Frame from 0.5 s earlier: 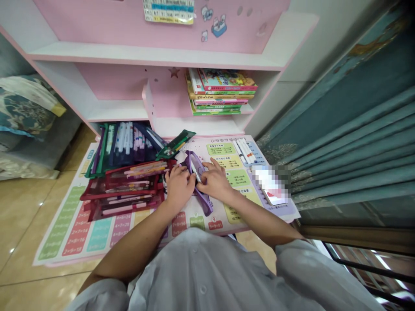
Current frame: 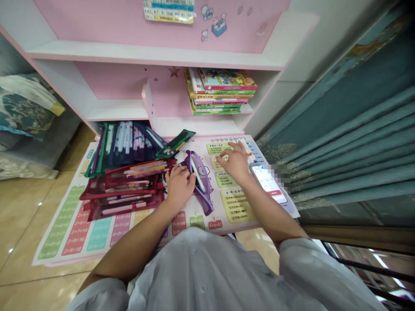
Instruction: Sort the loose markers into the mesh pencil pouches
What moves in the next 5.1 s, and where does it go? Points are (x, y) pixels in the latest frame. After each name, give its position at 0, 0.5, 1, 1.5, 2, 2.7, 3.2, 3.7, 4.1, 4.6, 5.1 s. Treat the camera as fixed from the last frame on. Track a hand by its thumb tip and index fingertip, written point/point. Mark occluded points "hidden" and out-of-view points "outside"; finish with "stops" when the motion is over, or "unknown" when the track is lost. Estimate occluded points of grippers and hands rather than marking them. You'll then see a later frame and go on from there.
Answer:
white marker: (238, 150) (236, 148) (232, 150) (201, 169) (197, 171) (200, 177) hidden hidden hidden hidden hidden
white marker: (244, 149) (244, 149) (244, 149) (244, 149) (244, 149) (244, 149) (244, 149) (240, 149) (238, 148) (238, 148) (217, 157)
right hand: (217, 158)/(219, 159) (238, 157)/(244, 153) (231, 157)/(233, 159) (208, 180)/(211, 183) (200, 182)/(202, 183) (226, 156)/(227, 156) (244, 156)/(244, 154) (246, 156)/(250, 152) (245, 155)/(248, 153) (240, 157)/(245, 154) (222, 168)/(224, 171)

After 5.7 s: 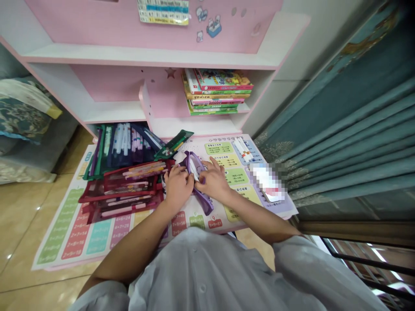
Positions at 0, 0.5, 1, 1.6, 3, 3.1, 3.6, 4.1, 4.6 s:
white marker with orange band: (241, 149) (241, 149) (237, 147) (215, 157) (195, 175) (195, 175) (195, 175) (195, 175) hidden
white marker: (244, 149) (244, 149) (244, 149) (244, 149) (244, 149) (239, 145) (233, 147) (199, 167) (195, 171)
right hand: (196, 183)/(200, 186) (230, 153)/(234, 151) (241, 155)/(245, 153) (219, 166)/(222, 169) (240, 153)/(244, 149) (240, 154)/(244, 150) (235, 152)/(235, 154) (203, 175)/(207, 178) (198, 174)/(200, 177)

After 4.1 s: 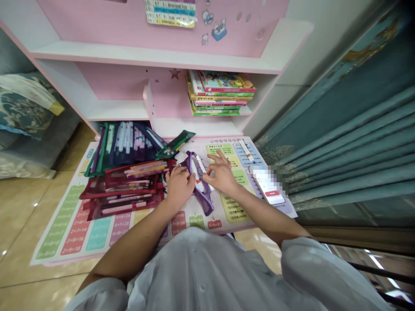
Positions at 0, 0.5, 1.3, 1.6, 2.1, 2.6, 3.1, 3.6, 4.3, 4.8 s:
white marker: (248, 149) (248, 149) (248, 149) (248, 149) (250, 142) (205, 170) (196, 171) (199, 174) hidden hidden
white marker: (245, 150) (245, 150) (245, 150) (245, 150) (245, 150) (245, 150) (245, 150) (245, 150) (246, 146) (235, 149)
blue-capped pen: hidden hidden (245, 147) (245, 147) (245, 147) (245, 147) (245, 147) (245, 147) (245, 147) (232, 150)
right hand: (204, 175)/(208, 179) (199, 174)/(201, 177) (248, 152)/(253, 150) (250, 152)/(254, 152) (252, 150)/(251, 151) (211, 180)/(213, 185) (198, 178)/(202, 181) (238, 153)/(242, 151) (245, 154)/(250, 152) (234, 157)/(237, 155)

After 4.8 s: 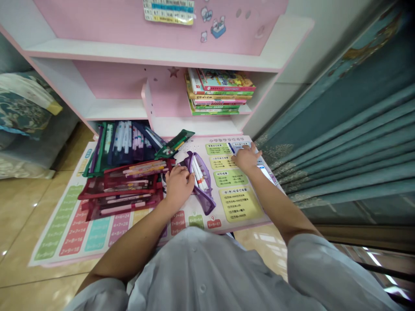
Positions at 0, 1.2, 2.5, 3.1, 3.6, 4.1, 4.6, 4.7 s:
white marker: (234, 149) (207, 167) (199, 173) hidden hidden hidden hidden hidden
blue-capped pen: (231, 149) (236, 153) (234, 150) (212, 166) (203, 172) (202, 167) stops
right hand: (234, 156)/(237, 155) (213, 176)/(216, 183) (235, 154)/(239, 153) (213, 169)/(215, 174) (203, 176)/(206, 180) (201, 171)/(205, 177) (198, 169)/(201, 175) (197, 170)/(201, 176)

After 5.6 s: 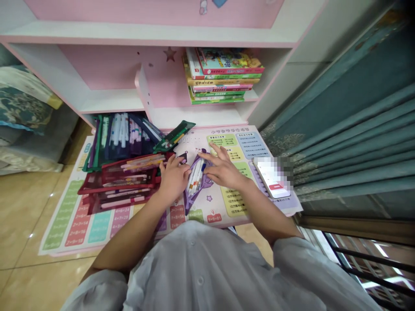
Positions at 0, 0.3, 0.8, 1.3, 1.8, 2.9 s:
purple mesh pencil pouch: (195, 180) (189, 189) (191, 181) (191, 173) (200, 170) (202, 168)
left hand: (187, 170)/(190, 171) (190, 174)/(194, 177) (178, 185)/(174, 182) (174, 179)/(174, 182) stops
right hand: (206, 173)/(205, 176) (203, 181)/(204, 184) (205, 176)/(203, 179) (193, 182)/(194, 177) (177, 183)/(183, 182) (184, 175)/(184, 181)

